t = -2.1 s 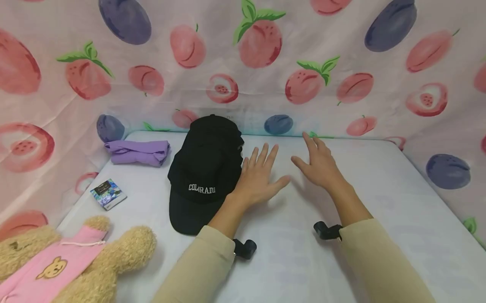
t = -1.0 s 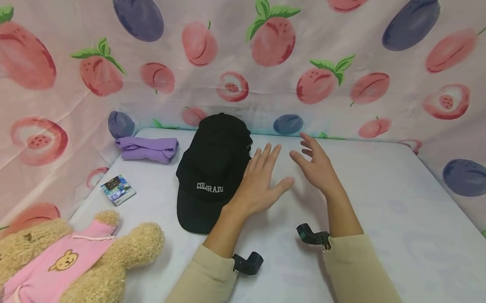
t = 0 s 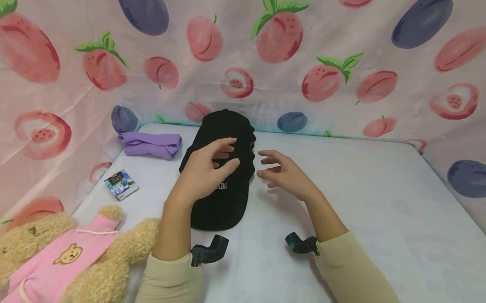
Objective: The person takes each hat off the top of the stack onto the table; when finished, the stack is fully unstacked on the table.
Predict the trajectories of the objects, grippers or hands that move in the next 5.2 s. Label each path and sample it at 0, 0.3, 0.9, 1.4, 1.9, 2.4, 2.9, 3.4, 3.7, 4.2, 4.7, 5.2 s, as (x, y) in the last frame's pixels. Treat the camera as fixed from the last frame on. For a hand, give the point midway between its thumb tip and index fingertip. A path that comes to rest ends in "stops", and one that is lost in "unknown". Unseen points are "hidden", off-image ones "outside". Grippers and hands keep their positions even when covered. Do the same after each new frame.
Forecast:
black COLORADO baseball cap: (226, 178) (226, 178) (219, 176) (221, 175) (220, 172) (229, 161) (259, 148) (288, 146) (295, 149) (304, 151) (310, 153) (321, 157)
left hand: (239, 152) (218, 160) (200, 166) (201, 167) (201, 165) (207, 152) (234, 137) (260, 134) (269, 138) (279, 140) (285, 143) (295, 148)
right hand: (258, 162) (251, 163) (246, 164) (245, 165) (243, 159) (249, 147) (277, 131) (301, 129) (310, 134) (320, 135) (329, 138) (340, 142)

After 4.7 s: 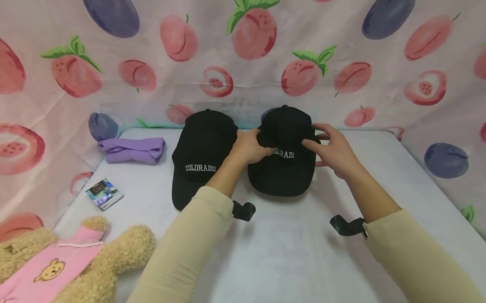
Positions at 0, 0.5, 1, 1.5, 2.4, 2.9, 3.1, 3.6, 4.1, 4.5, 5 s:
black COLORADO baseball cap: (284, 149) (294, 153) (309, 153) (319, 151) (337, 148) (347, 150) (348, 150) (350, 151) (356, 154) (361, 153) (363, 152)
left hand: (267, 139) (277, 143) (290, 143) (298, 143) (316, 142) (326, 146) (328, 148) (334, 151) (339, 155) (337, 159) (335, 169)
right hand: (308, 132) (320, 135) (333, 136) (345, 135) (365, 132) (373, 133) (370, 133) (367, 138) (374, 142) (379, 142) (384, 141)

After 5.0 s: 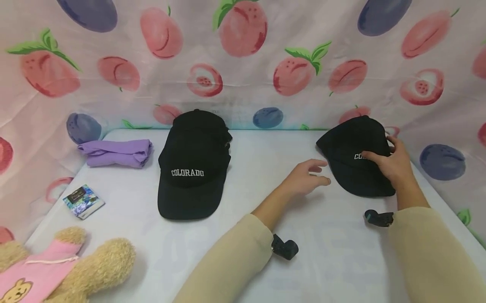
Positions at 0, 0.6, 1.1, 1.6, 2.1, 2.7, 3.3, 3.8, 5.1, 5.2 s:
black COLORADO baseball cap: (358, 154) (358, 153) (359, 152) (362, 151) (364, 150) (368, 148) (370, 147) (371, 147) (376, 150) (376, 150)
left hand: (330, 172) (314, 175) (301, 174) (295, 178) (291, 181) (285, 182) (279, 181) (276, 180) (257, 168) (256, 168)
right hand: (380, 142) (378, 140) (381, 140) (384, 142) (386, 141) (392, 141) (396, 142) (400, 141) (352, 135) (346, 136)

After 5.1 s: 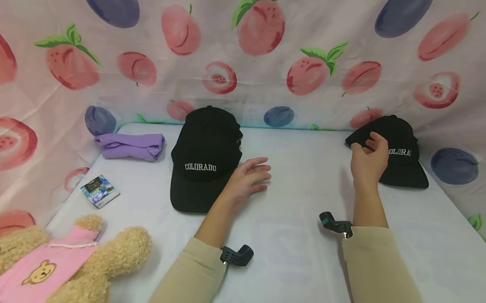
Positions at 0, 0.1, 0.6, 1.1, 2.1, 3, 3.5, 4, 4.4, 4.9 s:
left hand: (268, 166) (268, 166) (268, 166) (266, 164) (262, 160) (252, 153) (251, 150) (249, 146) (240, 142) (233, 140)
right hand: (365, 136) (358, 137) (339, 136) (322, 139) (309, 139) (293, 142) (284, 144) (274, 143) (269, 144) (260, 148)

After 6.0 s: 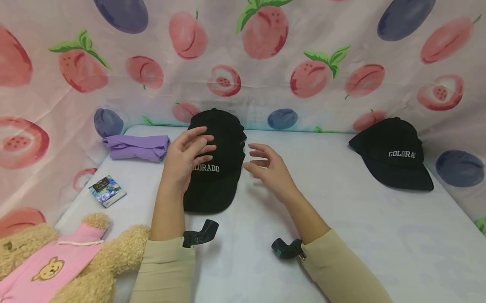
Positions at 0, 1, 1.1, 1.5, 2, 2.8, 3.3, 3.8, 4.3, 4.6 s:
black COLORADO baseball cap: (213, 162) (213, 162) (213, 162) (210, 161) (212, 161) (213, 158) (215, 156) (230, 153) (247, 152) (257, 154)
left hand: (207, 134) (186, 139) (186, 141) (188, 146) (190, 147) (196, 143) (199, 138) (209, 134) (221, 131) (230, 133)
right hand: (248, 154) (239, 153) (238, 153) (236, 156) (234, 158) (240, 152) (245, 147) (255, 144) (264, 142) (271, 142)

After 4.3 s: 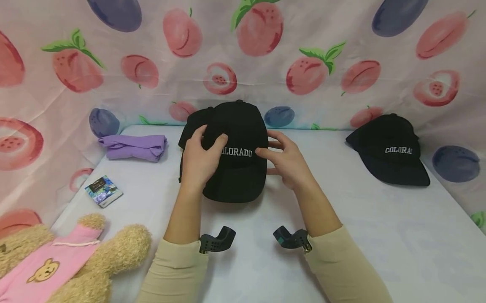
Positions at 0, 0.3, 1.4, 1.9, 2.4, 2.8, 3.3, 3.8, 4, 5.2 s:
black COLORADO baseball cap: (236, 150) (243, 150) (269, 150) (278, 148) (286, 147) (293, 149) (300, 150) (306, 150) (308, 150) (317, 147)
left hand: (216, 130) (226, 131) (252, 135) (260, 133) (269, 133) (276, 135) (283, 136) (288, 137) (290, 137) (300, 140)
right hand: (260, 140) (268, 140) (295, 138) (302, 136) (309, 135) (315, 138) (322, 138) (327, 138) (330, 138) (338, 133)

